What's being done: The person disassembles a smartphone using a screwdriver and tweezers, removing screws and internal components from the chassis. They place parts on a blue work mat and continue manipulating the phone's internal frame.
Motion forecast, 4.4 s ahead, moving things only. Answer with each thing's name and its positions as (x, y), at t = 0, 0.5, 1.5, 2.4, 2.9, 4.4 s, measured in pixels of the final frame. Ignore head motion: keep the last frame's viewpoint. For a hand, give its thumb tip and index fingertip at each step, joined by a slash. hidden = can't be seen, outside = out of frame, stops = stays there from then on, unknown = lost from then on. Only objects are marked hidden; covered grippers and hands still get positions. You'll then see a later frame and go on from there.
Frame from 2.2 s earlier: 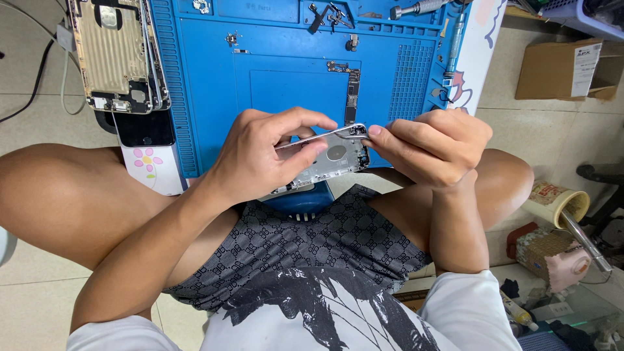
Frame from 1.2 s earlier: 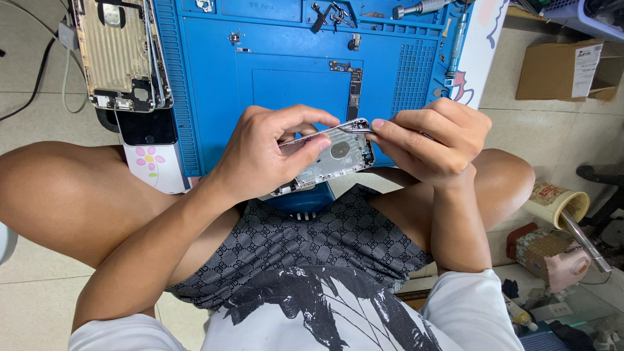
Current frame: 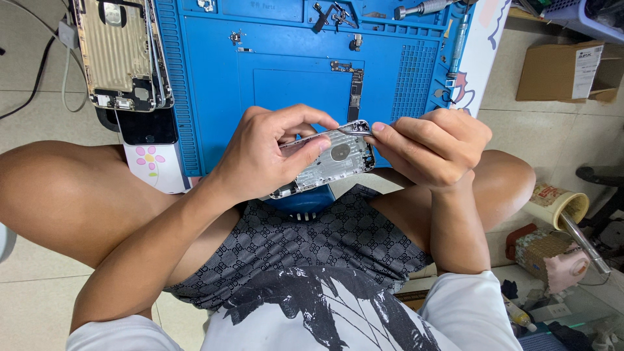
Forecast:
metal tweezers: (368, 134) (366, 132) (395, 100) (374, 28) (373, 28) (389, 47)
left hand: (323, 140)/(336, 128) (323, 139)/(338, 125) (328, 138)/(338, 126) (333, 141)/(330, 133) (314, 139)/(316, 135) (308, 137)/(314, 120)
right hand: (380, 126)/(373, 127) (377, 123)/(370, 127) (379, 97)/(383, 96) (371, 27)/(372, 19) (367, 25)/(367, 20) (383, 44)/(382, 41)

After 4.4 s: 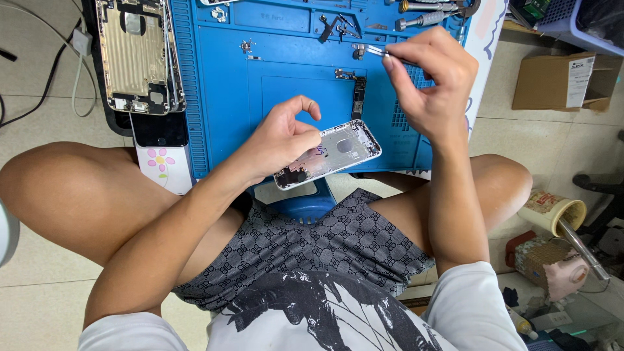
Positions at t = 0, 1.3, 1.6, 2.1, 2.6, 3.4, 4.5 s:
metal tweezers: (392, 56) (353, 135) (354, 135) (353, 135) (353, 135) (356, 134) (374, 126)
left hand: (314, 141)/(320, 125) (316, 141)/(336, 140) stops
right hand: (386, 53)/(386, 50) (356, 130)/(354, 131) (357, 132)/(358, 134) (356, 133)/(356, 133) (357, 133)/(359, 135) (359, 134)/(360, 135) (369, 128)/(368, 124)

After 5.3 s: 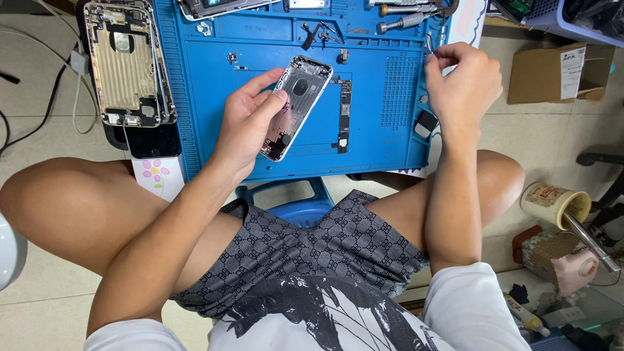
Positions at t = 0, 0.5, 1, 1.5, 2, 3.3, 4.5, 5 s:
silver phone rear housing: (294, 107) (284, 97) (280, 92) (265, 82) (273, 87) (280, 94) (295, 113) (298, 115)
metal tweezers: (430, 51) (428, 52) (421, 54) (412, 60) (397, 71) stops
small black flex cable component: (325, 38) (325, 38) (325, 38) (325, 38) hidden (322, 40) (305, 103) (302, 103)
left hand: (284, 94)/(285, 69) (271, 84)/(266, 54) (266, 81)/(260, 47) (249, 75)/(236, 45) (256, 78)/(245, 53) (263, 86)/(252, 63) (286, 105)/(301, 104) (294, 106)/(303, 108)
right hand: (433, 55)/(434, 55) (428, 58)/(430, 57) (417, 60)/(424, 55) (378, 47)/(377, 44) (317, 54)/(324, 35) (325, 43)/(329, 43) (315, 95)/(320, 97) (312, 109)/(312, 116)

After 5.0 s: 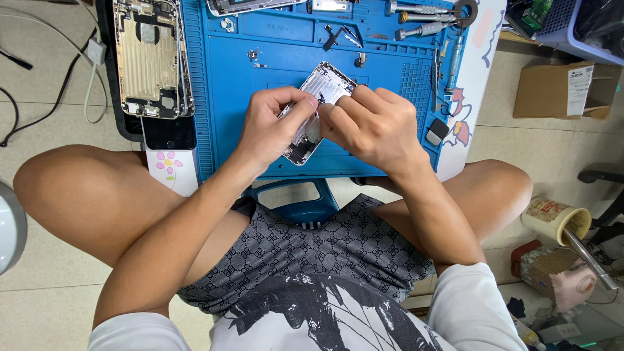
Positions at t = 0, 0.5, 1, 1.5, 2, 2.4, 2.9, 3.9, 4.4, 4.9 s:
silver phone rear housing: (316, 112) (319, 124) (320, 125) (322, 124) (324, 132) (326, 132) (327, 132) (332, 145) (321, 167) (320, 163)
small black flex cable component: (321, 100) (326, 106) (328, 110) (341, 94) (337, 97) (339, 94) (348, 91) (342, 106) (332, 126) (331, 123)
left hand: (312, 103)/(321, 106) (323, 109)/(326, 123) (325, 112)/(329, 117) (326, 124)/(316, 88) (328, 132)/(332, 91) (330, 135)/(334, 93) (331, 133)/(333, 92) (328, 116)/(333, 111) (322, 129)/(320, 128) (323, 125)/(322, 127)
right hand: (332, 106)/(332, 113) (326, 104)/(318, 95) (336, 107)/(333, 108) (347, 93)/(348, 93) (342, 94)/(344, 96) (341, 94)/(347, 93) (360, 77)/(357, 75) (343, 114)/(335, 101) (332, 139)/(321, 124) (341, 136)/(325, 119)

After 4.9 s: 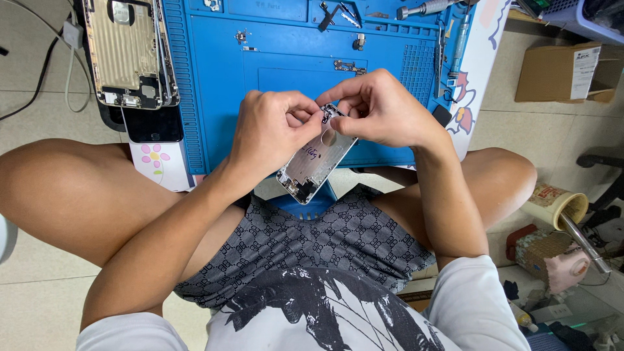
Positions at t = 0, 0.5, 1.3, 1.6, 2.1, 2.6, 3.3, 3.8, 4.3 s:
silver phone rear housing: (317, 154) (315, 151) (316, 142) (315, 136) (314, 135) (317, 134) (310, 129) (306, 124) (297, 99)
light blue precision screwdriver: (460, 44) (460, 44) (460, 44) (462, 36) (469, 49) (449, 71) (442, 67) (453, 65) (453, 64)
left hand: (320, 114)/(318, 116) (317, 111)/(318, 118) (315, 96)/(318, 94) (312, 91)/(317, 95) (311, 89)/(314, 95) (310, 91)/(310, 97) (305, 89)/(306, 96) (299, 81)/(297, 100) (319, 67)/(303, 85)
right hand: (339, 126)/(321, 107) (340, 120)/(322, 98) (490, 26)/(477, 27) (465, 33)/(475, 29) (469, 50)/(468, 43) (441, 63)/(438, 61) (434, 61)/(433, 55) (443, 58)/(441, 51) (442, 58)/(442, 52)

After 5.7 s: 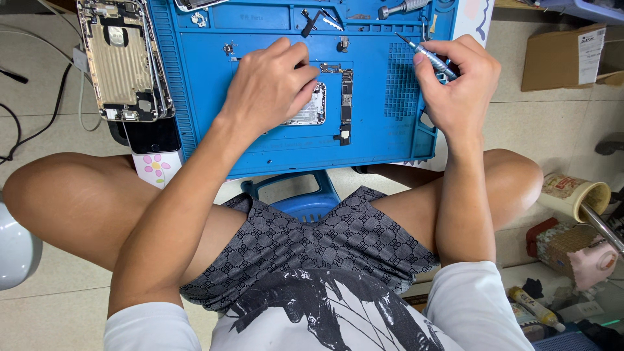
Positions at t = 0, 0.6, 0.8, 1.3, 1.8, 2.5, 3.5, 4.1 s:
light blue precision screwdriver: (433, 59) (372, 98) (372, 99) (373, 98) (372, 101) (371, 104) (373, 104) (385, 95)
left hand: (317, 79)/(313, 74) (332, 100)/(332, 87) (330, 92)/(329, 87) (327, 89)/(328, 86) (330, 96)/(331, 91) (328, 101)/(326, 99) (332, 109)/(330, 81) (308, 83)/(299, 90)
right hand: (421, 53)/(420, 47) (357, 96)/(360, 83) (355, 97)/(357, 85) (356, 96)/(360, 84) (361, 100)/(361, 90) (360, 103)/(359, 87) (360, 103)/(364, 100) (369, 91)/(374, 89)

